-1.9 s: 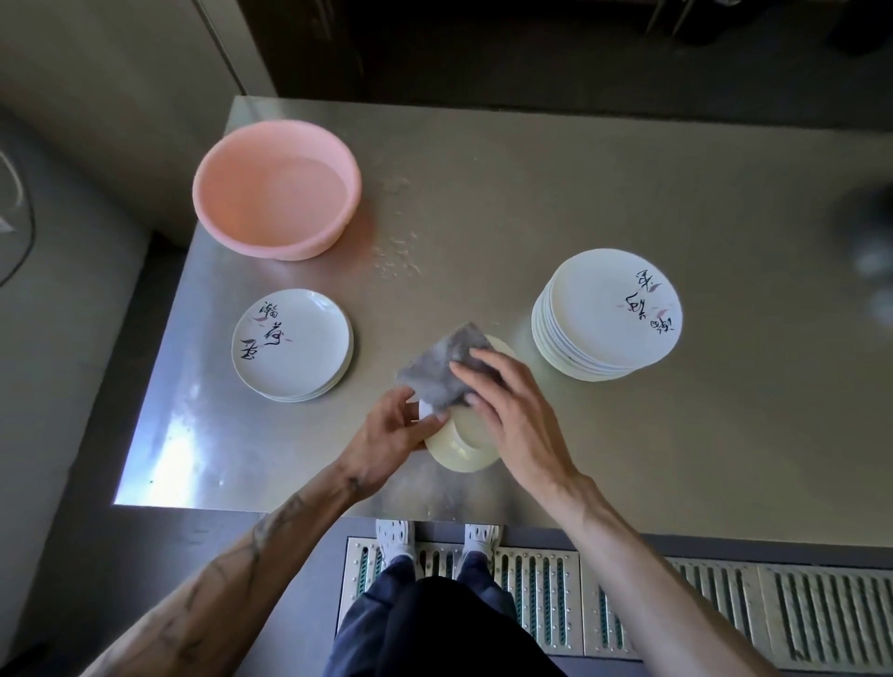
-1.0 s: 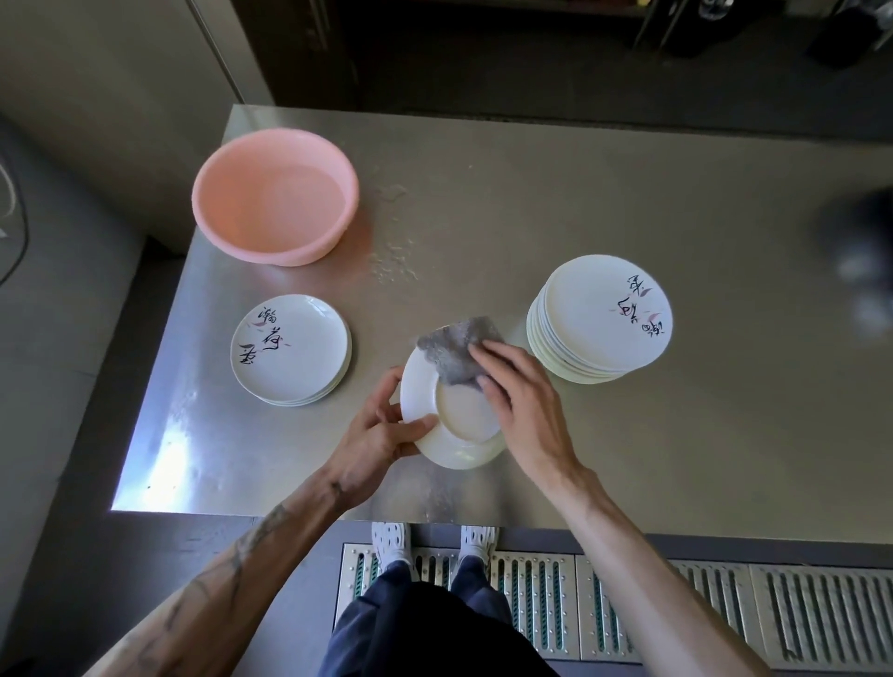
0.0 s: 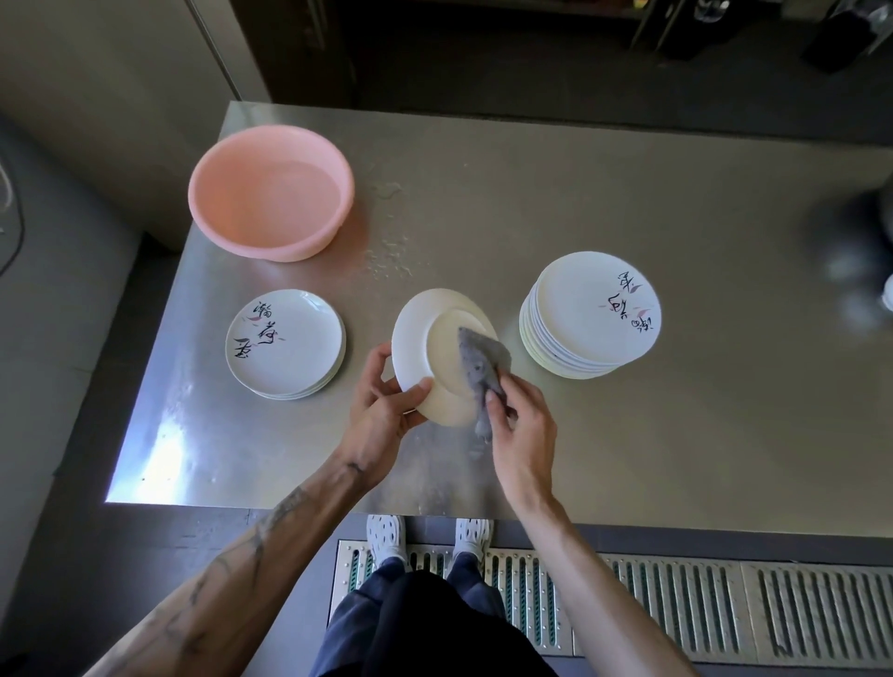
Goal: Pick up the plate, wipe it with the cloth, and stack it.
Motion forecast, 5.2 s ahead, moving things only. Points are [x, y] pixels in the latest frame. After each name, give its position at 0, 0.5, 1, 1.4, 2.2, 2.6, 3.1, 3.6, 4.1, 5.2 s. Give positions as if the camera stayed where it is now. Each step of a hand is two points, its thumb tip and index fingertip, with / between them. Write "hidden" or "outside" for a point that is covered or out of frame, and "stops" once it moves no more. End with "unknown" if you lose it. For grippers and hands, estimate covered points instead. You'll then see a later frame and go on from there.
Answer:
grey cloth: [483, 371] [449, 371] [445, 331] [421, 343] [531, 366] [597, 313] [659, 302] [669, 284] [671, 281] [588, 295]
white plate with calligraphy: [445, 357] [444, 346] [451, 380] [452, 386] [470, 347] [543, 297] [596, 293] [599, 296] [600, 304] [606, 309]
left hand: [433, 383]/[418, 353] [433, 386]/[420, 354] [435, 397]/[426, 362] [433, 399]/[432, 365] [431, 375]/[434, 348] [482, 308]/[486, 309] [537, 296]/[575, 269] [534, 306]/[569, 249] [564, 348]/[584, 259] [456, 326]/[435, 293]
right hand: [494, 395]/[497, 371] [457, 405]/[458, 378] [471, 345]/[465, 319] [444, 336]/[431, 316] [542, 356]/[529, 354] [615, 318]/[601, 306] [670, 313]/[658, 303] [678, 310]/[667, 296] [680, 310]/[669, 295] [612, 295]/[600, 279]

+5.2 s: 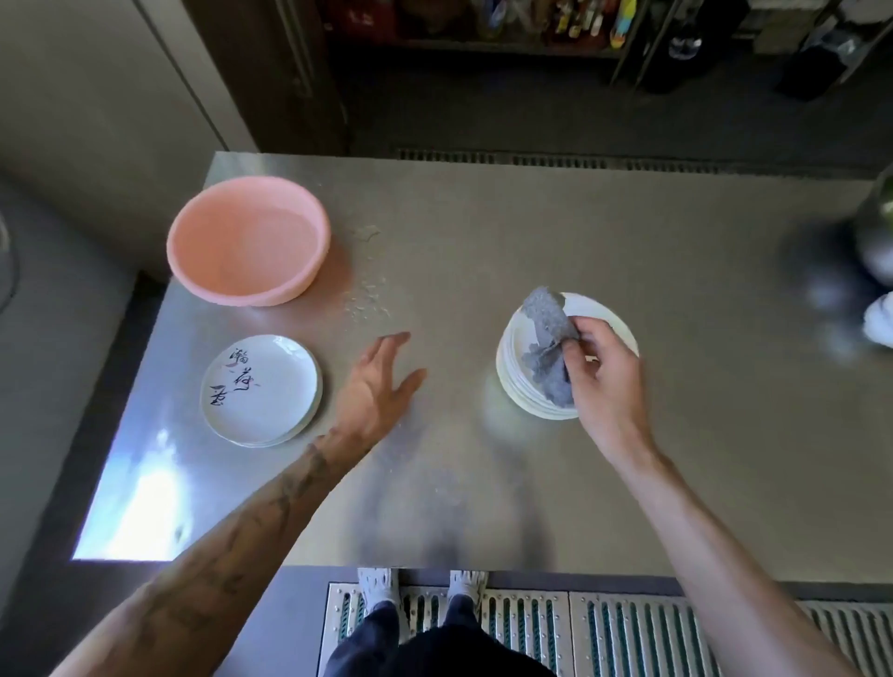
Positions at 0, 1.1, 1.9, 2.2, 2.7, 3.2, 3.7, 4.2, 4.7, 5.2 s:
grey cloth: [550, 343] [439, 441] [448, 434] [439, 444] [417, 441] [429, 440] [448, 478] [411, 456] [415, 493] [446, 486]
white plate with calligraphy: [260, 389] [274, 391] [426, 467] [437, 472] stops
left hand: [423, 373]/[404, 339] [207, 408]/[208, 388] [358, 462]/[381, 434] [406, 505]/[393, 430] [414, 516]/[389, 426] stops
right hand: [573, 343]/[561, 328] [458, 438]/[446, 423] [465, 448]/[456, 435] [443, 471]/[443, 448] [413, 466]/[414, 436] [427, 457]/[437, 426] [445, 506]/[451, 469] [409, 471]/[409, 444] [413, 524]/[414, 494] [442, 517]/[448, 479]

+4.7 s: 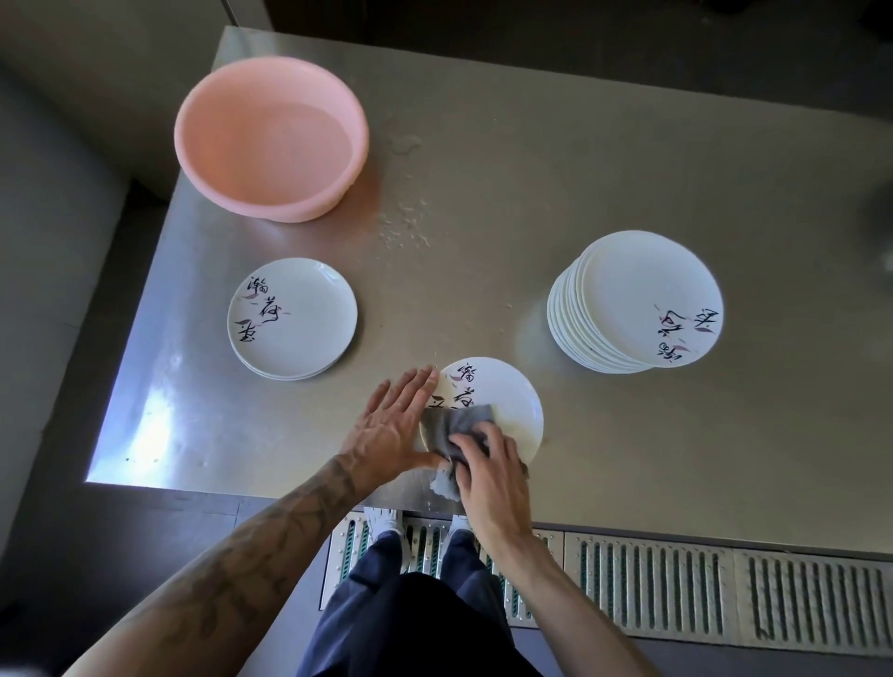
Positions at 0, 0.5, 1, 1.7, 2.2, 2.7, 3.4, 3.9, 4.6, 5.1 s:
grey cloth: [455, 440] [488, 434] [489, 400] [500, 417] [531, 452] [551, 391] [526, 342] [481, 344] [551, 342] [524, 394]
white plate with calligraphy: [481, 419] [481, 420] [480, 421] [480, 422] [486, 424] [503, 390] [491, 415] [490, 417] [496, 382] [485, 337]
left hand: [454, 465]/[430, 369] [454, 467]/[431, 369] [450, 467]/[432, 370] [451, 468]/[432, 372] [448, 463]/[461, 408] [471, 409]/[466, 423] [457, 436]/[454, 408] [457, 444]/[451, 404] [453, 421]/[442, 381] [454, 389]/[435, 358]
right hand: [452, 471]/[454, 441] [482, 465]/[491, 428] [484, 425]/[500, 395] [495, 442]/[505, 416] [546, 470]/[545, 449] [564, 400]/[564, 384] [535, 347]/[525, 334] [514, 372]/[499, 342] [558, 338]/[559, 323] [517, 390]/[528, 373]

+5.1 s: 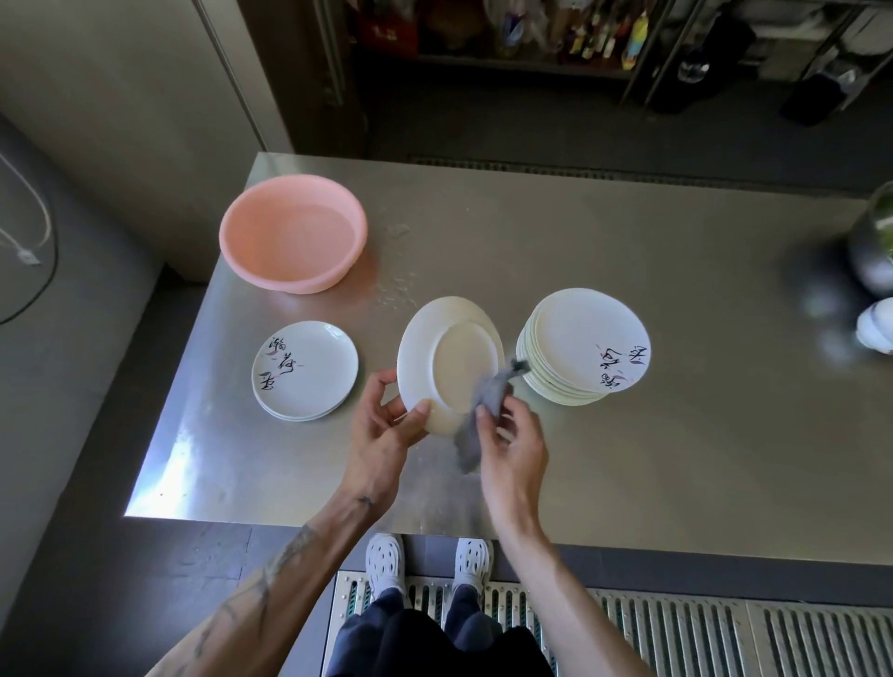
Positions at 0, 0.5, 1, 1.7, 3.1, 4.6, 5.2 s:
grey cloth: [486, 412] [500, 402] [430, 353] [577, 393] [660, 345] [464, 393] [463, 417]
white plate with calligraphy: [451, 366] [456, 374] [459, 415] [530, 363] [593, 340] stops
left hand: [429, 405]/[415, 384] [440, 412]/[423, 392] [435, 426]/[428, 404] [474, 374]/[479, 371] [553, 386]/[575, 301] [290, 388]/[270, 357] [250, 379]/[267, 361]
right hand: [479, 408]/[488, 395] [500, 409]/[505, 397] [456, 364]/[441, 343] [591, 382]/[582, 369] [671, 348]/[661, 342] [471, 392]/[460, 381] [470, 417]/[458, 405]

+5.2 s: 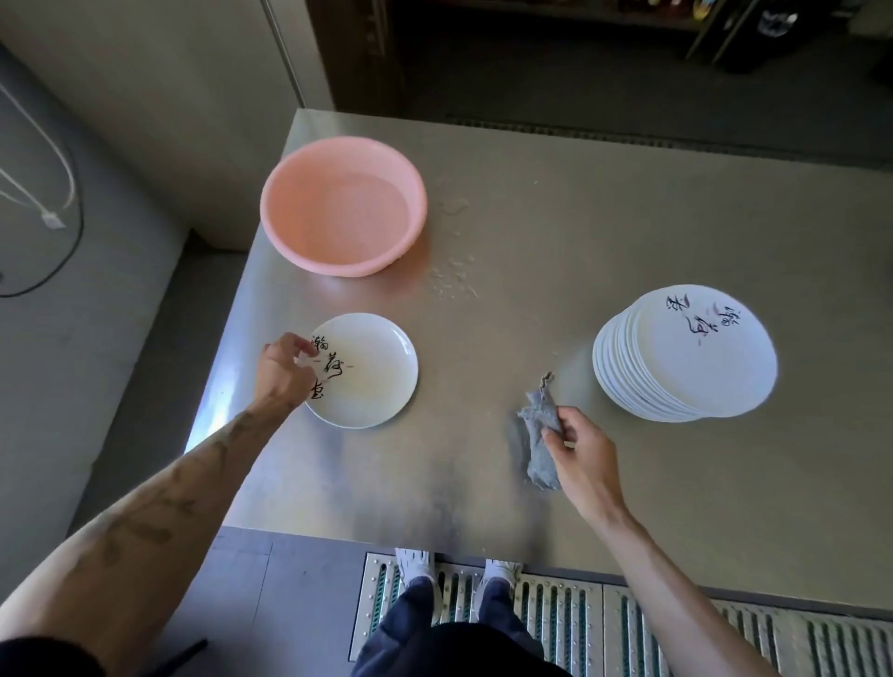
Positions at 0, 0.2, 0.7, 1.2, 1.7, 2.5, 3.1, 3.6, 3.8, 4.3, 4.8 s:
grey cloth: [541, 436] [551, 431] [551, 429] [517, 420] [514, 414] [519, 410] [535, 463] [514, 414] [490, 428] [526, 472] [531, 421]
white plate with calligraphy: [359, 370] [404, 388] [520, 461] stops
left hand: [296, 376]/[314, 356] [336, 391]/[357, 370] [457, 444]/[482, 426] [496, 496]/[482, 410] [494, 506]/[477, 409] [494, 508]/[474, 407] [500, 508]/[475, 409] [500, 509]/[475, 408] [502, 508]/[472, 407] [504, 511]/[473, 407] [497, 510]/[473, 408]
right hand: [549, 435]/[537, 422] [559, 428]/[549, 416] [555, 435]/[543, 421] [513, 450]/[513, 426] [501, 451]/[508, 428] [505, 441]/[510, 411] [524, 499]/[529, 469] [505, 443]/[510, 420] [476, 454]/[477, 431] [523, 505]/[523, 486] [527, 450]/[530, 427]

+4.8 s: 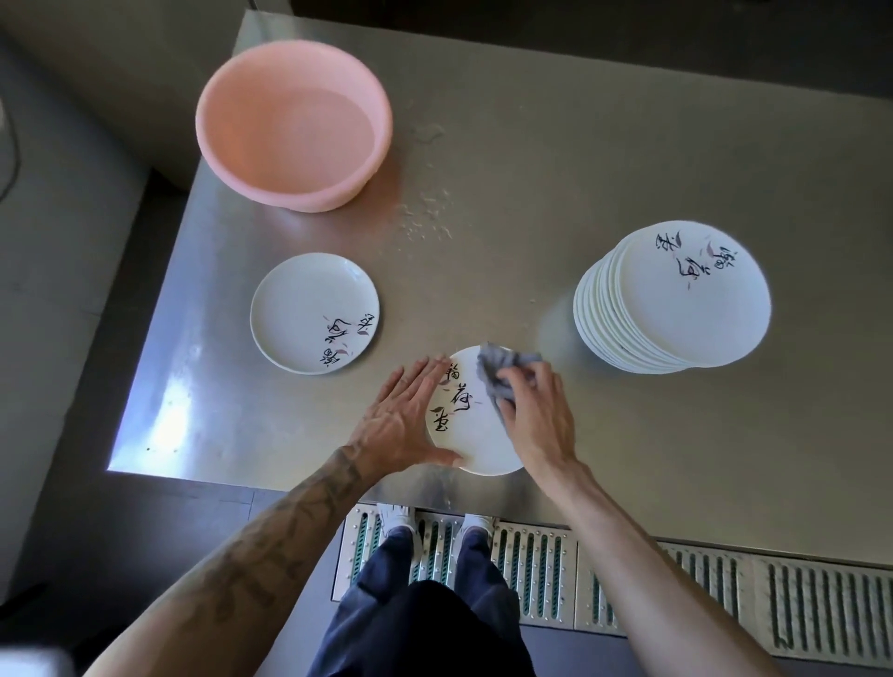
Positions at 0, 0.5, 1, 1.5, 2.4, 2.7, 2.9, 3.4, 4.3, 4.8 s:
grey cloth: [504, 371] [511, 398] [468, 377] [536, 414] [442, 367] [481, 360] [456, 378] [501, 363] [500, 360] [532, 380]
white plate with calligraphy: [487, 410] [487, 409] [488, 411] [491, 410] [483, 433] [472, 435] [469, 432] [479, 418] [489, 421] [487, 409]
left hand: [463, 464]/[441, 357] [463, 462]/[441, 355] [468, 462]/[441, 356] [458, 470]/[459, 386] [455, 448]/[448, 379] [445, 475]/[443, 377] [445, 470]/[439, 379] [459, 455]/[445, 366] [461, 435]/[446, 395] [461, 429]/[438, 391]
right hand: [498, 402]/[503, 378] [502, 427]/[510, 409] [460, 405]/[463, 381] [538, 440]/[534, 419] [452, 386]/[440, 365] [493, 380]/[486, 370] [470, 411]/[461, 388] [508, 385]/[505, 365] [515, 377]/[506, 359] [535, 400]/[535, 381]

